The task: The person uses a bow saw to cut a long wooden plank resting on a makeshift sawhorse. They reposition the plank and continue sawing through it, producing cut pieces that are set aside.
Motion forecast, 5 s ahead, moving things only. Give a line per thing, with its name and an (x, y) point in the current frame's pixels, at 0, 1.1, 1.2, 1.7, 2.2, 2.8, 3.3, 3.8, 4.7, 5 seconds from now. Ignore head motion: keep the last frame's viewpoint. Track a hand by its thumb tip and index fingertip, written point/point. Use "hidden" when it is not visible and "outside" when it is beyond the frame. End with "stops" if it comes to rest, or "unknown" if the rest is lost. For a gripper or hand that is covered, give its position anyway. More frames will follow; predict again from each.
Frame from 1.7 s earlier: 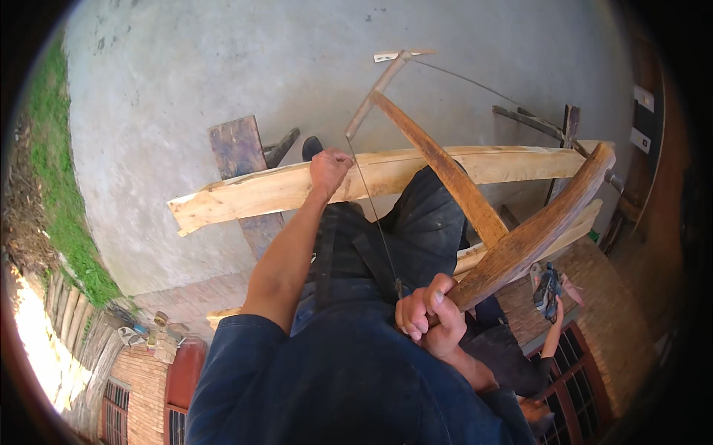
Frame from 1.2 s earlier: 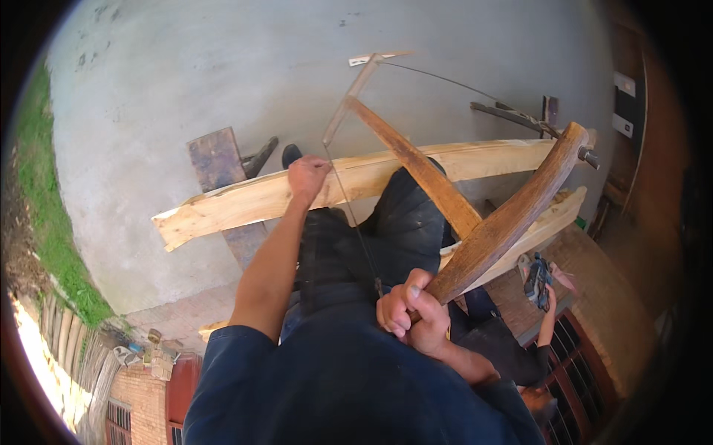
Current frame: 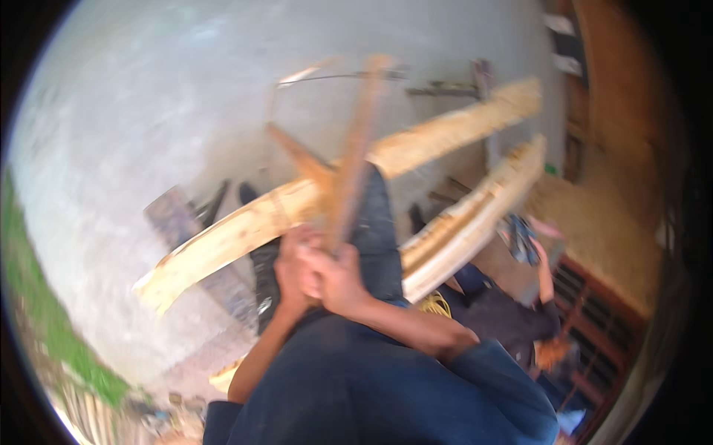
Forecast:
wooden bow saw: (310, 164) (293, 149) (294, 153) (305, 155) (313, 159) (304, 156) (271, 143) (280, 146) (296, 163) (295, 142)
left hand: (320, 254)/(319, 241) (316, 242)/(314, 229) (311, 247)/(316, 246) (313, 245)/(315, 251) (324, 255)/(322, 264) (318, 248)/(318, 258) (310, 222)/(309, 212) (309, 234)/(308, 239) (309, 255)/(307, 261) (291, 225)/(291, 235)
right hand: (303, 247)/(314, 267) (290, 220)/(303, 245) (302, 231)/(313, 257) (316, 234)/(323, 259) (328, 241)/(335, 274) (318, 235)/(326, 267) (273, 215)/(283, 224) (287, 224)/(300, 241) (288, 269)/(301, 281) (264, 217)/(275, 233)

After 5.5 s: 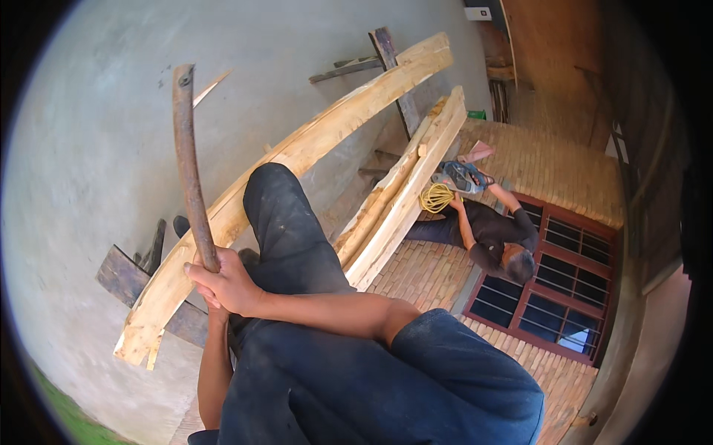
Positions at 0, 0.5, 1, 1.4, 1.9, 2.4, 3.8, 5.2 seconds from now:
wooden bow saw: (189, 178) (182, 171) (188, 186) (201, 189) (209, 190) (205, 178) (192, 176) (184, 176)
left hand: (218, 259)/(226, 268) (213, 253)/(224, 263) (226, 253)/(239, 259) (243, 274)/(253, 286) (250, 276)/(257, 290) (238, 254)/(245, 266) (235, 246)/(232, 241) (225, 245)/(231, 246)
right hand: (188, 268)/(202, 276) (182, 260)/(196, 264) (222, 243)/(234, 267) (244, 271)/(262, 300) (244, 292)/(260, 303) (230, 257)/(244, 275) (204, 242)/(221, 261) (197, 244)/(210, 259)

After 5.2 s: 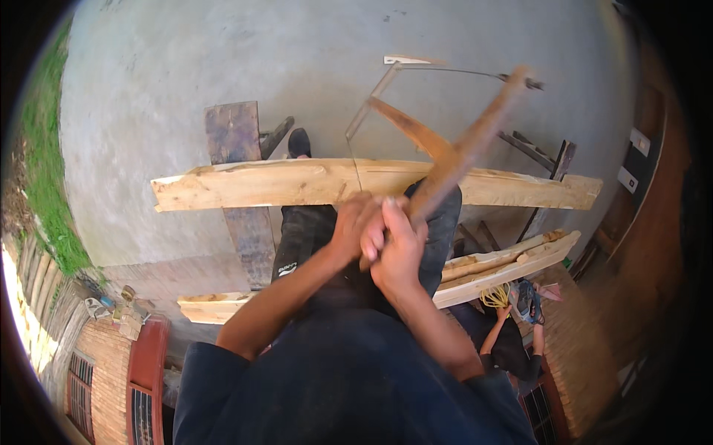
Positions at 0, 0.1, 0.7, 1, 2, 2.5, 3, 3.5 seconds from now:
wooden bow saw: (418, 131) (407, 123) (413, 141) (412, 139) (401, 127) (416, 149) (427, 151) (431, 155)
left hand: (387, 213)/(385, 216) (383, 210)/(381, 209) (378, 222)/(372, 227) (373, 214)/(365, 213) (360, 249)/(353, 236) (391, 260)/(382, 254) (398, 268)/(390, 261) (400, 269)/(390, 261)
right hand: (391, 200)/(388, 223) (381, 185)/(380, 212) (384, 215)/(383, 248) (369, 207)/(370, 231) (352, 231)/(351, 241) (393, 243)/(384, 263) (414, 252)/(404, 271) (416, 251)/(406, 270)

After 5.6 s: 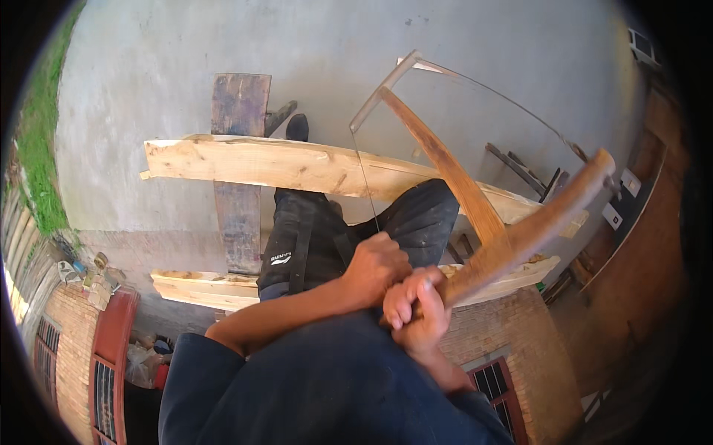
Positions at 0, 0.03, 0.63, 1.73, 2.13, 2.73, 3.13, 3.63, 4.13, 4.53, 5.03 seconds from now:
wooden bow saw: (448, 166) (447, 170) (439, 168) (435, 149) (448, 154) (431, 138) (443, 165) (444, 166) (442, 162) (409, 125) (395, 120)
left hand: (402, 274)/(394, 272) (403, 277)/(393, 275) (405, 276)/(394, 273) (396, 255)/(389, 246) (401, 267)/(393, 260) (400, 252)/(392, 243) (405, 281)/(399, 277) (403, 282)/(398, 275) (401, 275)/(395, 268) (353, 202)/(356, 173) (315, 178)/(312, 146)
right hand: (422, 270)/(414, 288) (424, 275)/(413, 291) (419, 280)/(411, 293) (410, 236)/(405, 254) (423, 249)/(417, 273) (410, 225)/(406, 247) (429, 280)/(416, 296) (422, 276)/(416, 290) (423, 266)/(414, 283) (395, 195)/(394, 213) (404, 191)/(399, 209)

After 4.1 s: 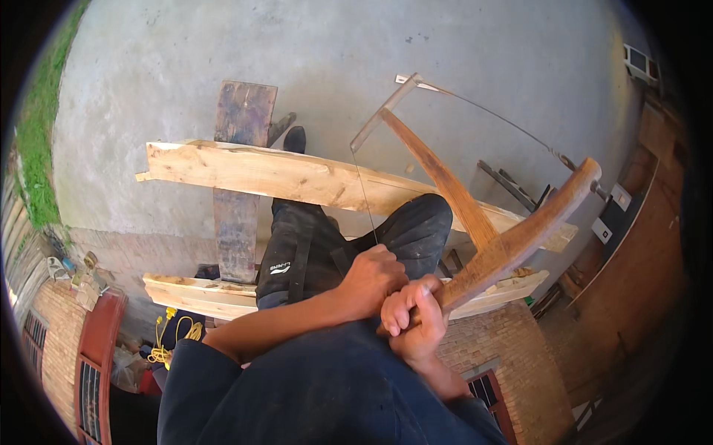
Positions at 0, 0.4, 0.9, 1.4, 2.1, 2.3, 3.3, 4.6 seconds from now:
wooden bow saw: (440, 176) (410, 141) (397, 135) (394, 131) (425, 150) (408, 135) (426, 150) (416, 149)
left hand: (398, 283)/(392, 276) (351, 212)/(355, 184) (314, 188)/(312, 157) (313, 186)/(311, 151) (392, 262)/(387, 250) (389, 249)/(385, 237) (393, 263)/(387, 254) (400, 264)/(388, 252)
right hand: (422, 273)/(412, 288) (394, 206)/(393, 223) (403, 202)/(398, 220) (394, 194)/(394, 206) (403, 232)/(405, 257) (391, 210)/(393, 235) (411, 240)/(410, 262) (395, 244)/(399, 263)

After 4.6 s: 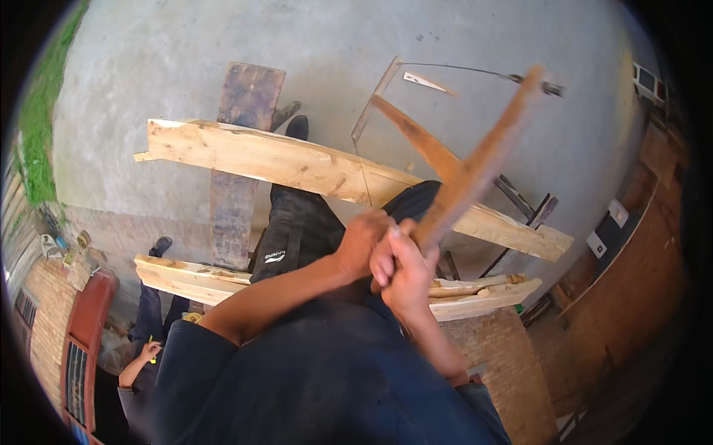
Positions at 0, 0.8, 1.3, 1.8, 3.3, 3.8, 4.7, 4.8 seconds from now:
wooden bow saw: (423, 141) (413, 130) (452, 173) (452, 176) (409, 132) stops
left hand: (398, 257)/(386, 245) (402, 247)/(390, 241) (400, 291)/(390, 284) (401, 288)/(397, 280) (383, 233)/(382, 217) (337, 231)/(330, 218) (335, 201)/(330, 185) (336, 200)/(330, 184)
right hand: (397, 235)/(400, 255) (408, 237)/(404, 240) (443, 280)/(430, 303) (432, 279)/(428, 302) (398, 195)/(398, 220) (403, 171)/(400, 192) (402, 159)/(401, 179) (404, 160)/(403, 180)

